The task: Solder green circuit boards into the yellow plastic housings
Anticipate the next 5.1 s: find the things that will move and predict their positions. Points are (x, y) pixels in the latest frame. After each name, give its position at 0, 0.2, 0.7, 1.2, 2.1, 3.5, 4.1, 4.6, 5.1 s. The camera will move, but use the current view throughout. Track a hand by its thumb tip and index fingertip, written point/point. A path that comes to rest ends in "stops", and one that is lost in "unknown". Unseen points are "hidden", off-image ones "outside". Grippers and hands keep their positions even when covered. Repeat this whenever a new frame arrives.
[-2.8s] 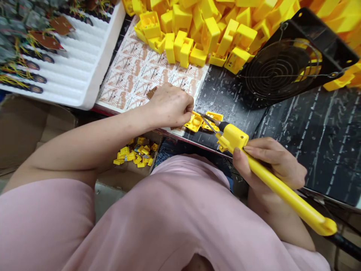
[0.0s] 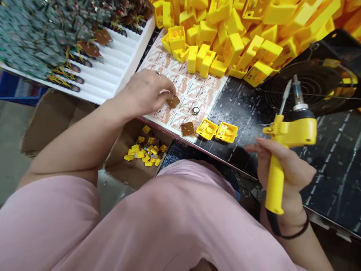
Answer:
yellow soldering gun: (289, 133) (254, 116) (240, 112) (285, 146) (238, 153) (258, 158) (248, 159) (238, 156) (263, 155)
yellow plastic housing: (207, 129) (207, 129) (207, 129) (196, 127) hidden (200, 116) stops
yellow plastic housing: (227, 132) (225, 132) (209, 130) stops
left hand: (170, 95)/(175, 95) (176, 108)/(181, 105) (179, 107)/(181, 104) (194, 122)/(197, 124) (202, 120)/(201, 120) (197, 126)/(198, 131) (199, 128)/(198, 132) (201, 127)/(197, 131) (202, 126)/(199, 128)
right hand: (244, 147)/(249, 139) (224, 141)/(229, 127) (205, 140)/(211, 122) (272, 169)/(309, 131) (233, 161)/(243, 168) (251, 167)/(286, 158) (243, 170)/(256, 168) (234, 172)/(247, 175) (256, 166)/(272, 164)

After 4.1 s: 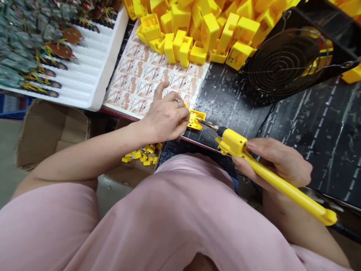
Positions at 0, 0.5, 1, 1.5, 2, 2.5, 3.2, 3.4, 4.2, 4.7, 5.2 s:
yellow soldering gun: (234, 144) (222, 142) (247, 138) (271, 138) (248, 140) (223, 142) (254, 135) (254, 135) (262, 136) (286, 126) (233, 98)
yellow plastic housing: hidden hidden hidden hidden hidden hidden hidden hidden hidden (182, 68) (203, 113)
left hand: (185, 119)/(186, 124) (187, 118)/(185, 123) (188, 117)/(187, 120) (185, 110)/(185, 106) (186, 120)/(183, 122) (189, 119)/(188, 122) (189, 120)/(188, 122) (189, 120)/(189, 121) (154, 94)/(161, 77) (192, 84)/(187, 59) (185, 116)/(195, 98)
right hand: (230, 156)/(240, 152) (219, 158)/(232, 160) (242, 150)/(255, 145) (270, 145)/(298, 134) (244, 148)/(263, 134) (222, 155)/(227, 148) (248, 144)/(264, 133) (252, 145)/(273, 131) (258, 144)/(289, 134) (266, 144)/(292, 127) (196, 133)/(207, 113)

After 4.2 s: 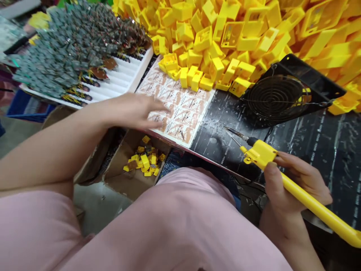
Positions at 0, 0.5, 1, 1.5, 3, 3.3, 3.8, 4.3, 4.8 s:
yellow soldering gun: (262, 154) (282, 147) (235, 120) (239, 124) (220, 123) (219, 124) (236, 124) (240, 126) (232, 125)
yellow plastic housing: hidden (192, 92) (209, 131) (220, 147) hidden hidden hidden (220, 144) (215, 145)
yellow plastic housing: hidden hidden (197, 128) (194, 128) (203, 139) stops
yellow plastic housing: hidden hidden (198, 89) (179, 106) (184, 131) (190, 132) stops
left hand: (169, 111)/(175, 98) (200, 105)/(197, 86) (193, 131)/(202, 116) (196, 140)/(192, 122) (179, 134)/(197, 123) (194, 143)/(195, 123) (107, 66)/(104, 47) (112, 60)/(115, 56) (113, 67)/(112, 58)
right hand: (259, 161)/(284, 153) (265, 162)/(287, 148) (202, 147)/(212, 131) (213, 155)/(219, 135) (203, 144)/(202, 131) (204, 143)/(203, 131) (213, 140)/(218, 127) (220, 138)/(223, 128) (216, 136)/(215, 129)

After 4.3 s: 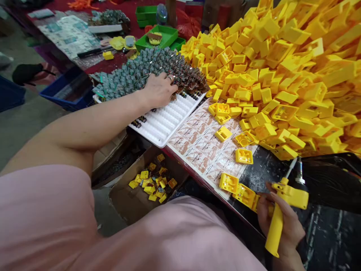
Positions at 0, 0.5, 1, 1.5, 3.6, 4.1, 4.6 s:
yellow soldering gun: (290, 196) (284, 194) (283, 194) (281, 191) hidden (339, 244) (286, 233)
yellow plastic housing: (257, 202) (255, 204) (254, 207) (253, 206) (274, 212) stops
green circuit board with wires: hidden hidden hidden (162, 49) (208, 173) hidden hidden
left hand: (176, 95)/(177, 91) (172, 98)/(172, 90) (161, 85)/(161, 78) (155, 60)/(158, 52) (214, 180)/(214, 166) (219, 175)/(217, 175) (225, 178)/(222, 181)

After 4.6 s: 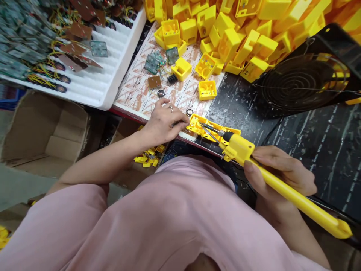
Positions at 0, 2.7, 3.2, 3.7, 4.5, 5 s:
yellow soldering gun: (240, 150) (238, 142) (226, 140) (233, 139) (267, 126) (230, 110)
yellow plastic housing: (233, 134) (233, 134) (233, 134) (233, 134) (233, 134) (220, 134)
left hand: (186, 121)/(186, 126) (188, 116)/(188, 117) (189, 117)/(188, 120) (190, 116)/(187, 119) (144, 90)/(152, 92) (169, 96)/(165, 98)
right hand: (240, 161)/(255, 159) (238, 155)/(251, 147) (226, 150)/(234, 159) (232, 150)/(237, 151) (236, 143)/(233, 138) (206, 134)/(211, 122)

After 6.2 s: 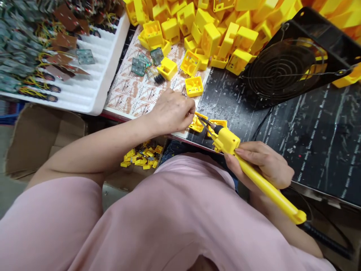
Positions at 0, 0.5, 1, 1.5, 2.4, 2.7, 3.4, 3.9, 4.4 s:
yellow soldering gun: (228, 142) (239, 142) (245, 138) (229, 148) (263, 135) (264, 107) (245, 106) (247, 108) (242, 110)
yellow plastic housing: (194, 87) (194, 87) (194, 87) (194, 87) (194, 87) (194, 87) (194, 87) (188, 122) (197, 125)
left hand: (189, 113)/(188, 114) (190, 112)/(188, 115) (191, 112)/(190, 114) (186, 120)/(184, 124) (188, 120)/(185, 123) (184, 114)/(186, 104) unknown
right hand: (222, 151)/(234, 155) (233, 152)/(241, 158) (240, 148)/(264, 132) (227, 160)/(238, 161) (246, 155)/(259, 141) (237, 135)/(237, 125) (212, 137)/(223, 119) (216, 134)/(223, 118) (212, 139)/(222, 118)

